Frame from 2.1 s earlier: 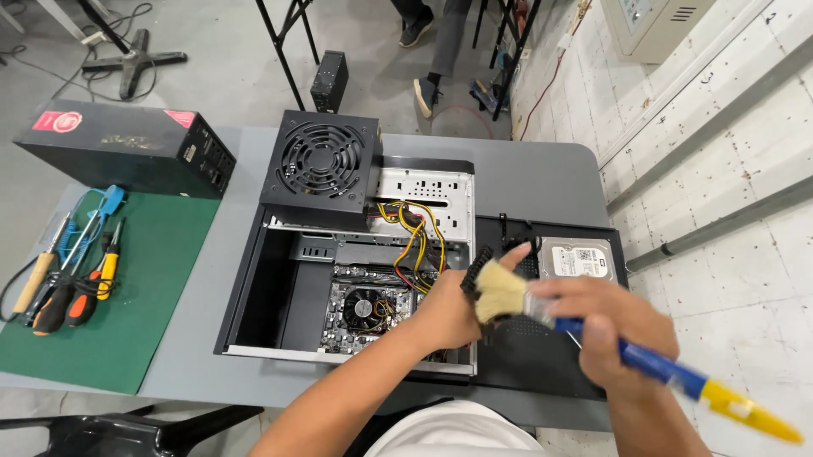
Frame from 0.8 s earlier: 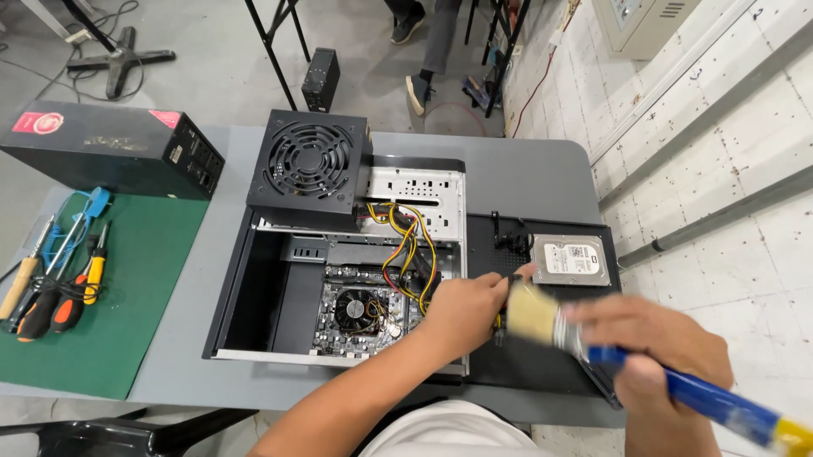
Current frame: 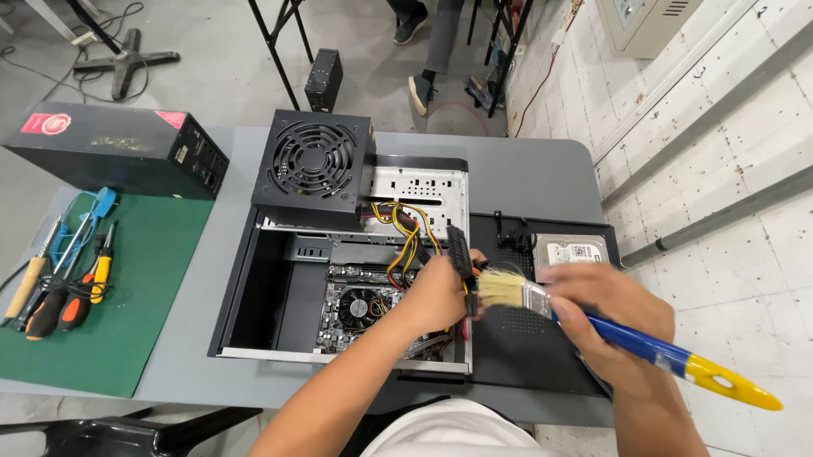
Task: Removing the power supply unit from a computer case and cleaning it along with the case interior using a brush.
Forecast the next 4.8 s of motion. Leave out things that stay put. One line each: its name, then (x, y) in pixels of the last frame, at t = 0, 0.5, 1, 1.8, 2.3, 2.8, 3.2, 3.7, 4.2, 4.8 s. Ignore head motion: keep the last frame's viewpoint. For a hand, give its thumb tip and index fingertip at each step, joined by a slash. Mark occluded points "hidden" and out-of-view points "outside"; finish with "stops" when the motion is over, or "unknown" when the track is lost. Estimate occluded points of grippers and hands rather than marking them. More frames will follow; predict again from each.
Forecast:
blue and yellow paintbrush: (616, 334) (610, 312) (613, 332) (555, 353) (559, 359) (584, 328) (571, 312) (575, 344) (659, 335) (343, 305)
power supply cable bundle with connectors: (434, 260) (434, 268) (431, 263) (426, 257) (430, 253) (428, 253) (428, 266) (428, 262) (438, 259) (407, 236)
long screwdriver with dark clear handle: (568, 339) (568, 339) hidden hidden hidden hidden hidden (556, 319) (646, 346) (268, 266)
left hand: (497, 304)/(489, 282) (489, 330)/(489, 234) (472, 320)/(490, 231) (474, 297)/(454, 210) (478, 288)/(462, 220) (483, 294)/(477, 245) (477, 313)/(479, 309) (463, 328)/(497, 292) (478, 336)/(493, 293) (261, 342)/(275, 309)
right hand: (556, 301)/(553, 294) (529, 310)/(511, 303) (520, 319)/(514, 298) (505, 306)/(502, 294) (497, 310)/(491, 298) (482, 304)/(477, 289) (493, 298)/(491, 296) (573, 355)/(586, 344) (632, 352)/(645, 349) (311, 331)/(315, 303)

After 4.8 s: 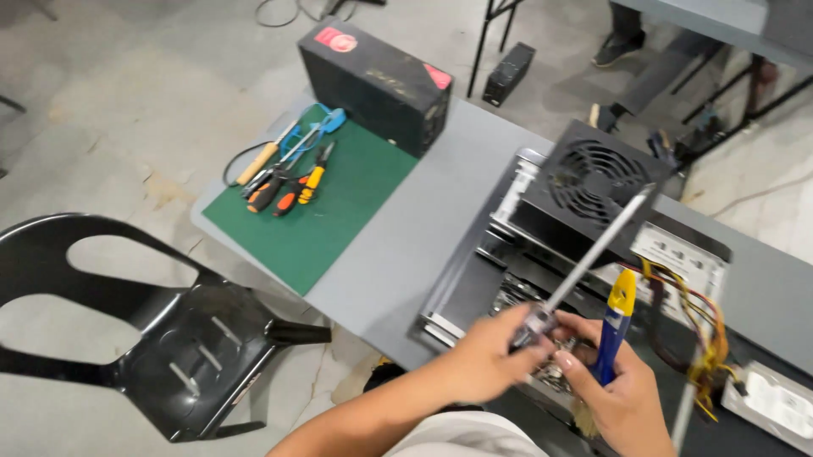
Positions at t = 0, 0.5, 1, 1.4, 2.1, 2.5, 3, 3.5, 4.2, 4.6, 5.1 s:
blue and yellow paintbrush: (607, 349) (449, 328) (431, 331) (645, 252) (626, 214) outside outside outside outside outside outside
black power supply unit: (591, 190) (591, 190) (591, 190) (591, 190) (599, 185) (809, 242) outside outside outside outside outside
power supply cable bundle with connectors: (696, 330) (696, 330) (696, 330) (696, 330) (661, 301) outside outside outside outside outside outside
long screwdriver with dark clear handle: (572, 282) (354, 200) (364, 204) (369, 187) (390, 213) stops
left hand: (540, 349)/(554, 323) (348, 235)/(340, 208) (348, 241)/(344, 214) (371, 217)/(371, 194) (565, 171)/(541, 174) (705, 234)/(703, 229) outside outside outside (802, 447)/(810, 439) (490, 257)/(500, 266)
right hand: (563, 356)/(563, 327) (458, 348)/(454, 350) (433, 352)/(439, 352) (616, 259)/(617, 245) (606, 225)/(626, 253) (793, 323)/outside outside outside outside outside (787, 419)/(764, 408)

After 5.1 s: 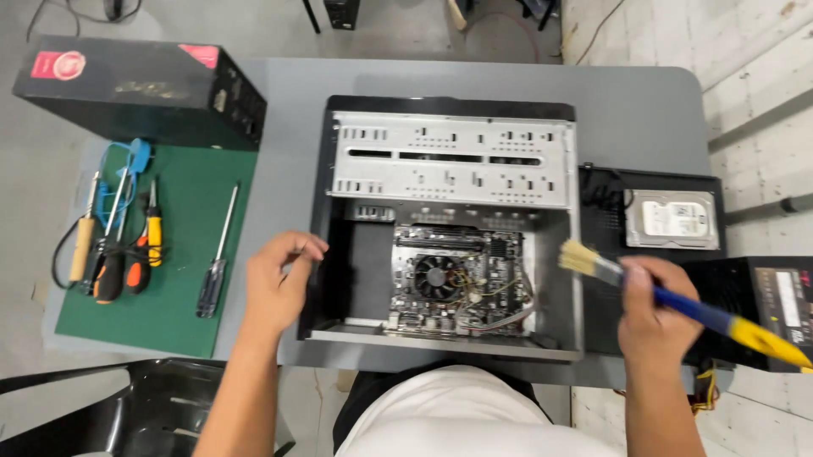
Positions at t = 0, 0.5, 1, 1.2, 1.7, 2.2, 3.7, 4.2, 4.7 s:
blue and yellow paintbrush: (680, 302) (500, 270) (488, 257) (515, 250) (495, 256) (292, 170) (192, 261) stops
left hand: (306, 258)/(321, 263) (314, 283)/(295, 246) (311, 273)/(303, 239) (313, 266)/(301, 231) (414, 237)/(415, 234) (283, 213)/(295, 204) (409, 245)/(406, 236) (400, 253)/(390, 241) (400, 233)/(392, 230)
right hand: (638, 272)/(620, 268) (488, 266)/(506, 267) (483, 254)/(486, 250) (498, 246)/(504, 245) (482, 229)/(485, 253) (429, 212)/(421, 197) (476, 249)/(492, 256) (473, 244)/(490, 254) (474, 245)/(488, 246)

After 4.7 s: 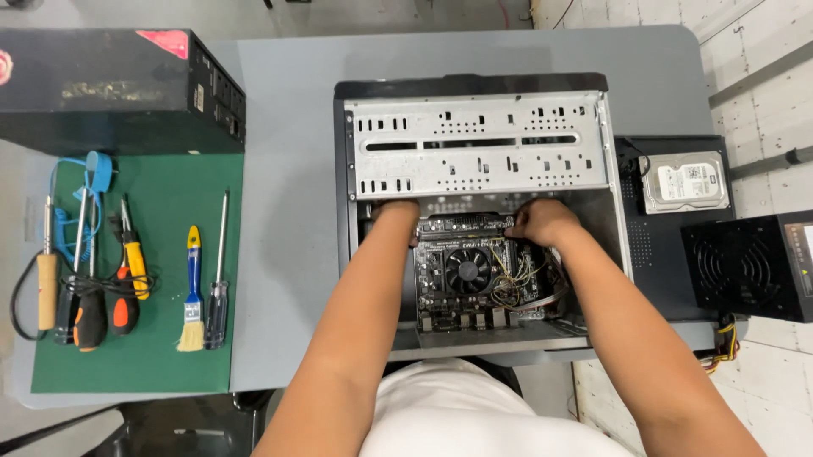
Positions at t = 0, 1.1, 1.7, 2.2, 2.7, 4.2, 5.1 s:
green RAM stick: (462, 235) (660, 250) (596, 217) hidden hidden hidden hidden
left hand: (418, 226)/(407, 224) (437, 241)/(433, 235) (430, 324)/(431, 302) (410, 313)/(423, 293) (495, 288)/(488, 281) (397, 238)/(394, 240) (403, 234)/(405, 235)
right hand: (507, 232)/(519, 231) (671, 256)/(668, 249) (604, 222)/(604, 221) (618, 225)/(606, 216) (526, 315)/(522, 305) (524, 228)/(525, 213) (545, 322)/(519, 306)

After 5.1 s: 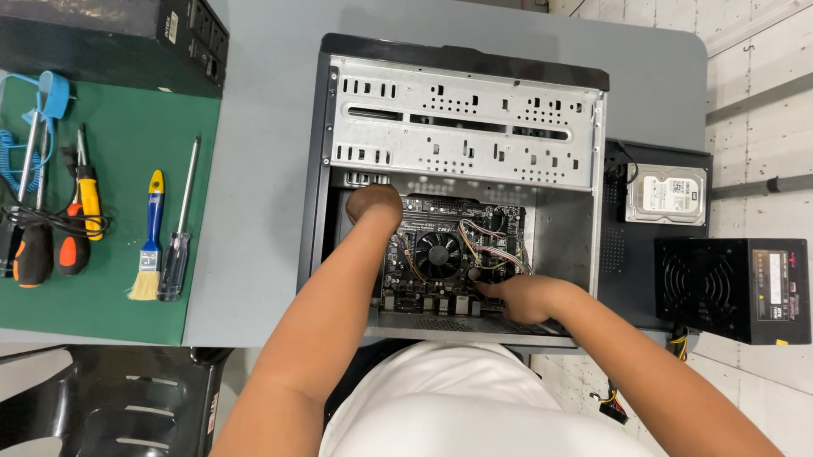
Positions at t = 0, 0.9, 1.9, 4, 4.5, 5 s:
right hand: (507, 316)/(484, 298) (507, 315)/(492, 301) (488, 273)/(484, 277) unknown

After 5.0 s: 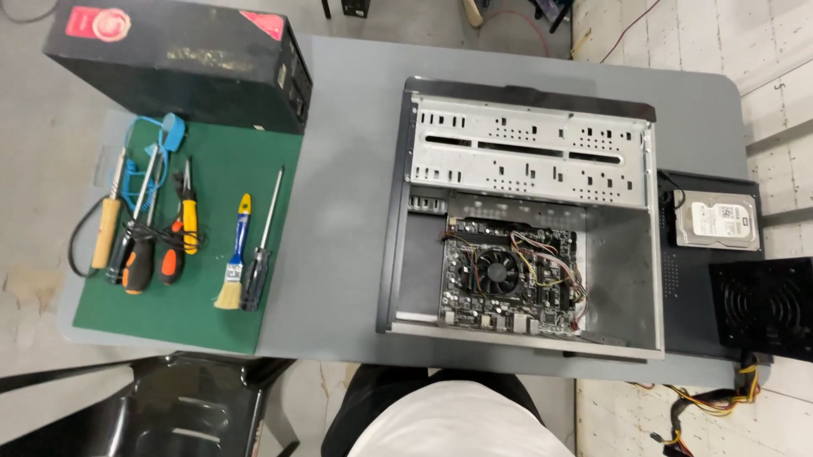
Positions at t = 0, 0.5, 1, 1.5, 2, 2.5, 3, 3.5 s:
long screwdriver with dark clear handle: (264, 241) (264, 241) (264, 241) (264, 241) (264, 241) (264, 241) (263, 237) (312, 221)

